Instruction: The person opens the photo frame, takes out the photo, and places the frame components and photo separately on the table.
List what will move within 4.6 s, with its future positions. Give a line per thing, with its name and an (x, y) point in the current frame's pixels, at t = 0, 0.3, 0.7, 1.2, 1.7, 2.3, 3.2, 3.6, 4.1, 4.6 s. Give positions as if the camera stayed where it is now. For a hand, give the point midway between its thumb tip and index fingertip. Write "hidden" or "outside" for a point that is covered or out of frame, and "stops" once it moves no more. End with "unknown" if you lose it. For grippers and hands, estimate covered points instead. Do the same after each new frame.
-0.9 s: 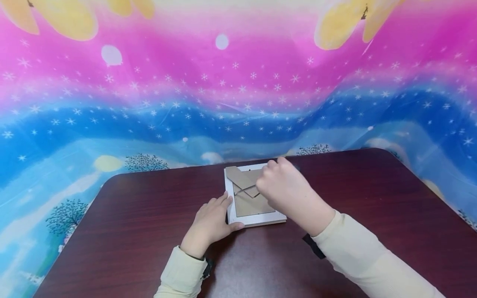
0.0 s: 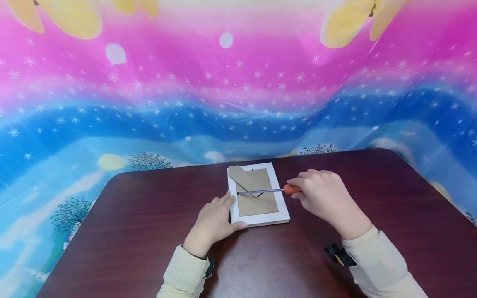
orange-handled screwdriver: (287, 190) (289, 186) (294, 183) (313, 174) (329, 168) (349, 164) (366, 169) (369, 175) (369, 181) (369, 184)
right hand: (295, 188) (297, 185) (300, 182) (317, 174) (334, 169) (353, 164) (370, 171) (376, 175) (376, 183) (378, 188)

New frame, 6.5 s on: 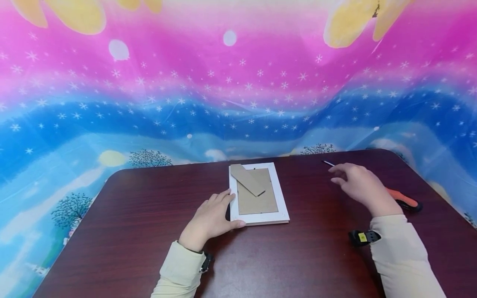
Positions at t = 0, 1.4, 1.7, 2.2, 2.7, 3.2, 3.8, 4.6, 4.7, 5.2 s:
white photo frame: (258, 193) (258, 193) (258, 193) (257, 193) (258, 185) (260, 181) (267, 186) (263, 192) stops
brown backing board with stand: (256, 191) (256, 191) (256, 191) (256, 191) (257, 183) (258, 177) (261, 179) hidden hidden hidden
left hand: (242, 208) (238, 215) (240, 216) (241, 216) (242, 205) (242, 196) (247, 192) (241, 187) (240, 186) (239, 180)
right hand: (334, 177) (289, 206) (286, 212) (282, 213) (284, 203) (287, 190) (295, 183) (296, 179) (297, 179) (297, 173)

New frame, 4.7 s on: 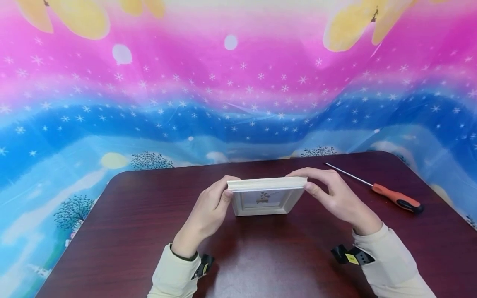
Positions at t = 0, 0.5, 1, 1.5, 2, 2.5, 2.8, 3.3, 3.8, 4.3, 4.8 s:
white photo frame: (264, 195) (264, 192) (264, 192) (264, 191) (263, 190) (261, 189) (260, 185) (261, 181) (262, 187) (262, 197) (262, 198)
photo of a potted plant: (262, 199) (263, 195) (263, 193) (262, 193) (261, 192) (261, 190) (261, 186) (262, 181) (261, 187) (261, 196) (261, 198)
left hand: (241, 188) (240, 182) (244, 190) (246, 193) (246, 194) (246, 192) (247, 189) (247, 183) (248, 188) (245, 201) (244, 203)
right hand: (297, 181) (297, 175) (289, 186) (284, 193) (280, 191) (279, 185) (279, 179) (279, 170) (282, 176) (283, 183) (283, 184)

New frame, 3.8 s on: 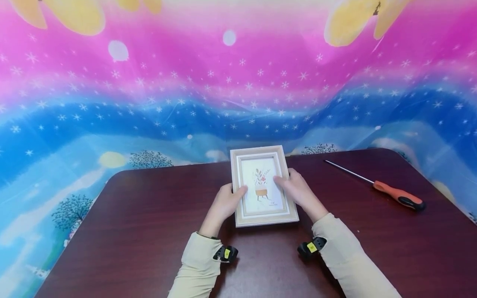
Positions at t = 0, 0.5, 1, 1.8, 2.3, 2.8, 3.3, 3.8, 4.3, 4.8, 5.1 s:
white photo frame: (262, 185) (262, 195) (262, 197) (263, 195) (264, 196) (263, 195) (263, 195) (263, 195) (258, 193) (248, 186) (241, 186)
photo of a potted plant: (262, 185) (261, 194) (261, 197) (263, 195) (263, 195) (263, 195) (266, 198) stops
left hand: (248, 187) (245, 200) (244, 202) (250, 202) (250, 203) (246, 203) (246, 202) (246, 205) (239, 199) (229, 195) (222, 193)
right hand: (282, 174) (284, 181) (284, 182) (282, 188) (282, 188) (282, 183) (282, 183) (283, 184) (278, 183) (268, 177) (263, 177)

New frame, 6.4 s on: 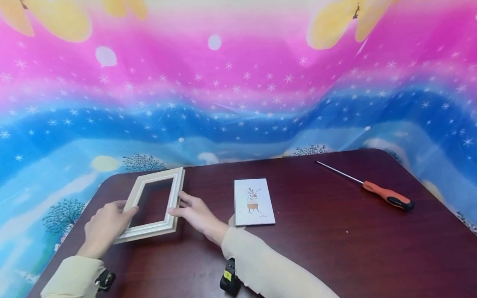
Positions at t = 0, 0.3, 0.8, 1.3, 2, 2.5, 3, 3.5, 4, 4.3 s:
white photo frame: (153, 204) (137, 212) (136, 217) stops
left hand: (134, 206) (118, 213) (114, 216) (117, 220) (124, 200) (175, 199) (211, 208) (219, 208) stops
right hand: (175, 199) (157, 207) unknown

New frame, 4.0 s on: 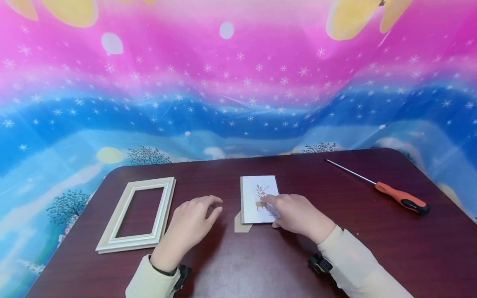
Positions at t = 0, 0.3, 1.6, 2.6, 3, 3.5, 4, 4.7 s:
photo of a potted plant: (259, 199) (259, 199) (261, 196) (244, 194) (230, 184) (254, 182) (255, 185) (263, 191)
clear plastic sheet: (262, 198) (265, 197) (282, 201) stops
right hand: (270, 214) (273, 215) (248, 218) (237, 212) (241, 192) (272, 164) (266, 179) (253, 209)

